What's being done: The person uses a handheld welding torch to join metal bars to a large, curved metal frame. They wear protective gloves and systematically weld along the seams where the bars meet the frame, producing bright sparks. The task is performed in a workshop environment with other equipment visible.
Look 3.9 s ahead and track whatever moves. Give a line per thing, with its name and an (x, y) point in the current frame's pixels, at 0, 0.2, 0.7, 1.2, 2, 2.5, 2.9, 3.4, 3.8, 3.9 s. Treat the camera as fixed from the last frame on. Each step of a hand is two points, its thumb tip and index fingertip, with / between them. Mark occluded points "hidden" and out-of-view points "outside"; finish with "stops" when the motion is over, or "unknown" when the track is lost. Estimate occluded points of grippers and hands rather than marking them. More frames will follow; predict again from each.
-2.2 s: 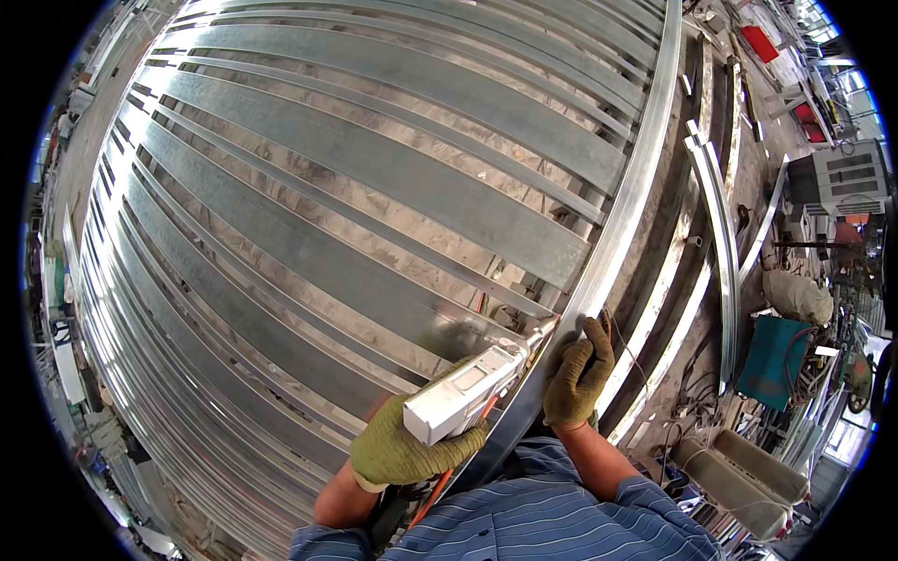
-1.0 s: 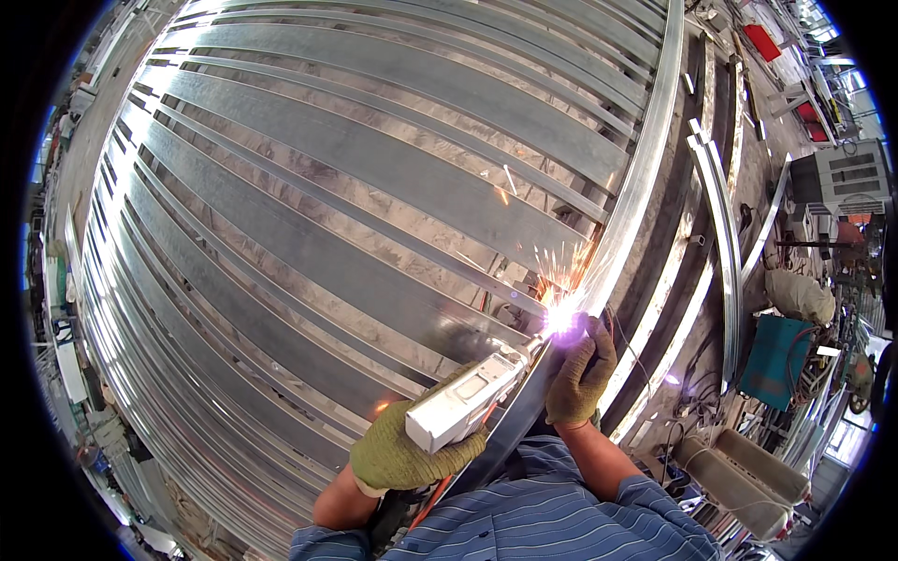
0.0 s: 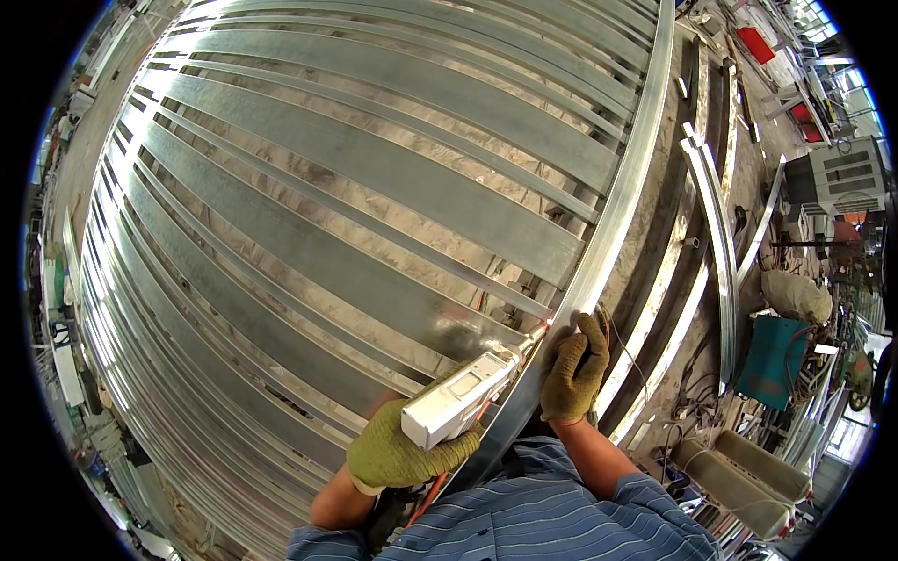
white handheld welding torch with cable: (463, 394) (461, 393) (454, 404) (433, 413) (443, 406) (448, 413) (445, 416) (443, 420) stops
left hand: (479, 441)/(473, 393) (479, 442)/(471, 390) (472, 458)/(469, 404) (447, 459)/(444, 408) (461, 452)/(455, 404) (464, 458)/(458, 404) (462, 459)/(457, 409) (458, 464)/(453, 415) stops
right hand: (577, 338)/(581, 318) (577, 339)/(579, 319) (582, 336)/(580, 318) (502, 413)/(552, 384) (486, 421)/(544, 388) stops

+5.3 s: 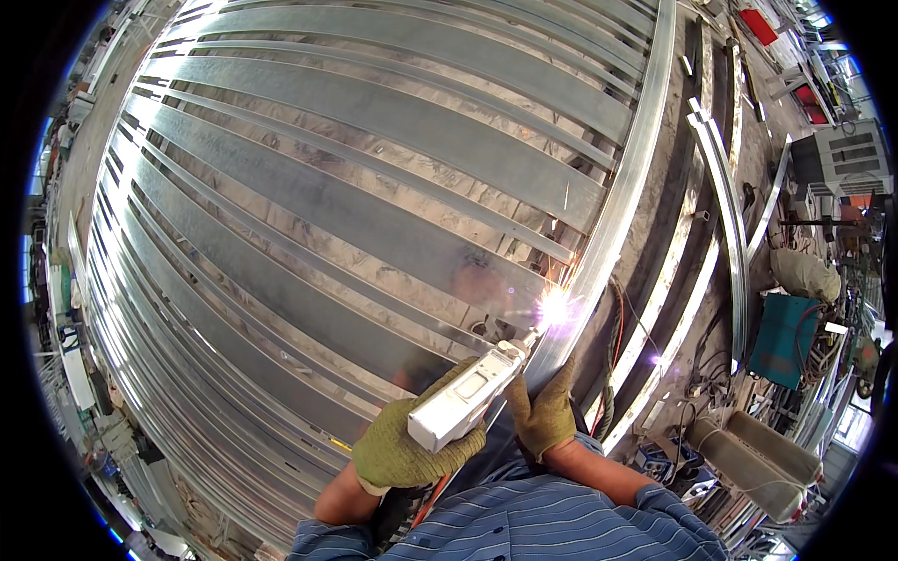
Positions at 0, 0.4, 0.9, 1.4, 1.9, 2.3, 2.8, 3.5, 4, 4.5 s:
white handheld welding torch with cable: (467, 396) (466, 399) (463, 403) (460, 407) (458, 410) (455, 414) (453, 418) (458, 390) (482, 366) (486, 372)
left hand: (483, 443)/(478, 396) (481, 445)/(477, 397) (474, 451)/(471, 411) (471, 453)/(471, 410) (474, 454)/(469, 407) (474, 458)/(469, 412) (473, 461)/(469, 414) (479, 447)/(473, 383) (499, 419)/(493, 362) (501, 423)/(491, 372)

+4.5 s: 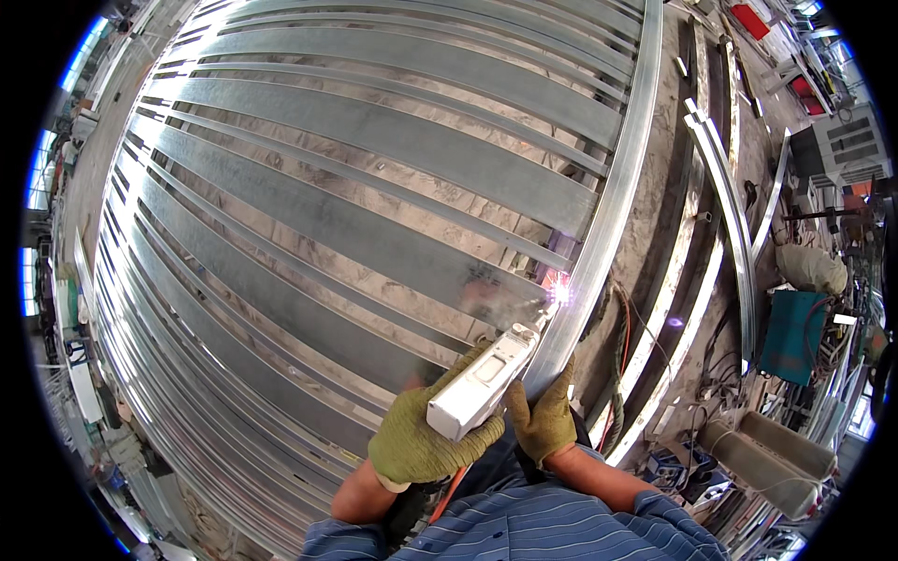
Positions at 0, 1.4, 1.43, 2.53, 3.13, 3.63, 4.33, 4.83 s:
white handheld welding torch with cable: (484, 379) (480, 389) (480, 390) (476, 401) (474, 410) (472, 413) (469, 418) (467, 422)
left hand: (500, 429)/(489, 379) (498, 436)/(491, 391) (499, 436)/(491, 391) (493, 448)/(485, 393) (490, 452)/(482, 394) (488, 456)/(480, 400) (485, 462)/(476, 405) (483, 465)/(473, 403)

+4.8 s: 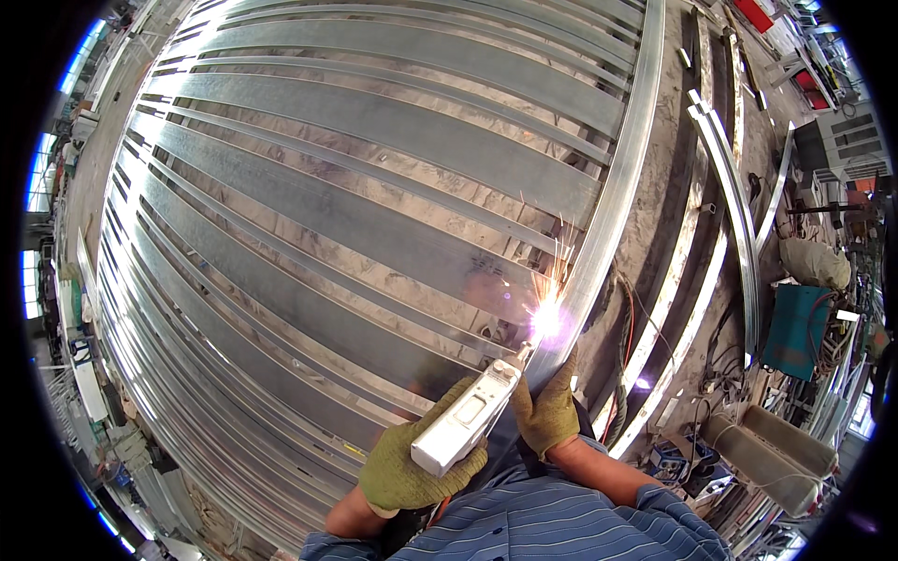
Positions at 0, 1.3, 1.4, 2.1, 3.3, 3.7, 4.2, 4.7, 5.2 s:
white handheld welding torch with cable: (469, 414) (466, 423) (466, 423) (463, 427) (532, 436) (508, 445) (485, 436) (534, 442) (497, 446)
left hand: (485, 457)/(475, 394) (482, 467)/(472, 416) (481, 467)/(472, 413) (481, 474)/(472, 419) (517, 493)/(506, 407) (512, 493)/(489, 412) (490, 483)/(474, 405) (523, 497)/(512, 410) (495, 495)/(481, 412)
right hand: (514, 382)/(576, 344) (518, 382)/(578, 343) (517, 383)/(580, 342) (516, 382)/(580, 343) (525, 386)/(569, 348) (509, 390)/(566, 338) (513, 392)/(573, 341) (515, 396)/(555, 347) (510, 390)/(569, 340)

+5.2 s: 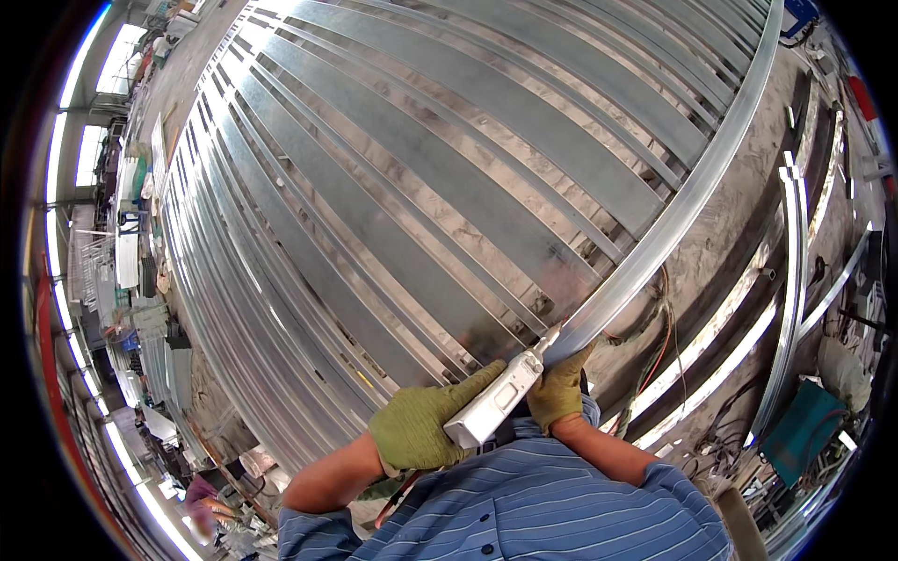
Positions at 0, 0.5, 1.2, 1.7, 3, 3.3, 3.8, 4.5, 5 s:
white handheld welding torch with cable: (497, 398) (500, 394) (415, 357) (448, 357) (459, 364) (460, 369) stops
left hand: (476, 442)/(495, 363) (481, 438)/(499, 359) (423, 409)/(433, 358) (451, 404)/(464, 359) (459, 408)/(472, 362) (460, 413)/(471, 367) (457, 413)/(468, 368) stops
right hand: (527, 362)/(595, 337) (529, 356)/(596, 333) (499, 389)/(564, 369) (468, 405)/(546, 394) (458, 409)/(542, 396) stops

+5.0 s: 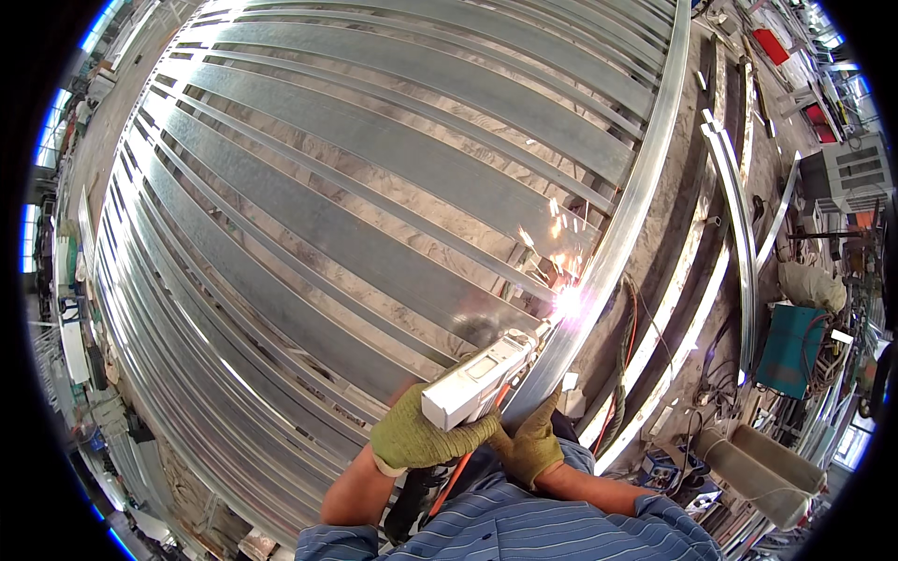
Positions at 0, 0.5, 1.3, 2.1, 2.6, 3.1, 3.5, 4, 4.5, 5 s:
white handheld welding torch with cable: (480, 377) (477, 381) (477, 393) (483, 391) (420, 410) (378, 464) (444, 432) (426, 442) (401, 445) hidden
left hand: (494, 428)/(488, 376) (494, 430)/(487, 381) (493, 441)/(490, 391) (496, 437)/(493, 390) (450, 467)/(446, 407) (425, 506)/(418, 473) (456, 465)/(428, 410) (450, 471)/(417, 414) (429, 478)/(416, 450) (148, 521)/(121, 469)
right hand: (483, 425)/(560, 384) (482, 426)/(561, 387) (483, 424)/(564, 385) (484, 424)/(562, 384) (483, 421)/(557, 382) (443, 488)/(462, 431) (439, 478)/(444, 401) (440, 486)/(439, 405) (438, 484)/(436, 412) (446, 524)/(436, 485)

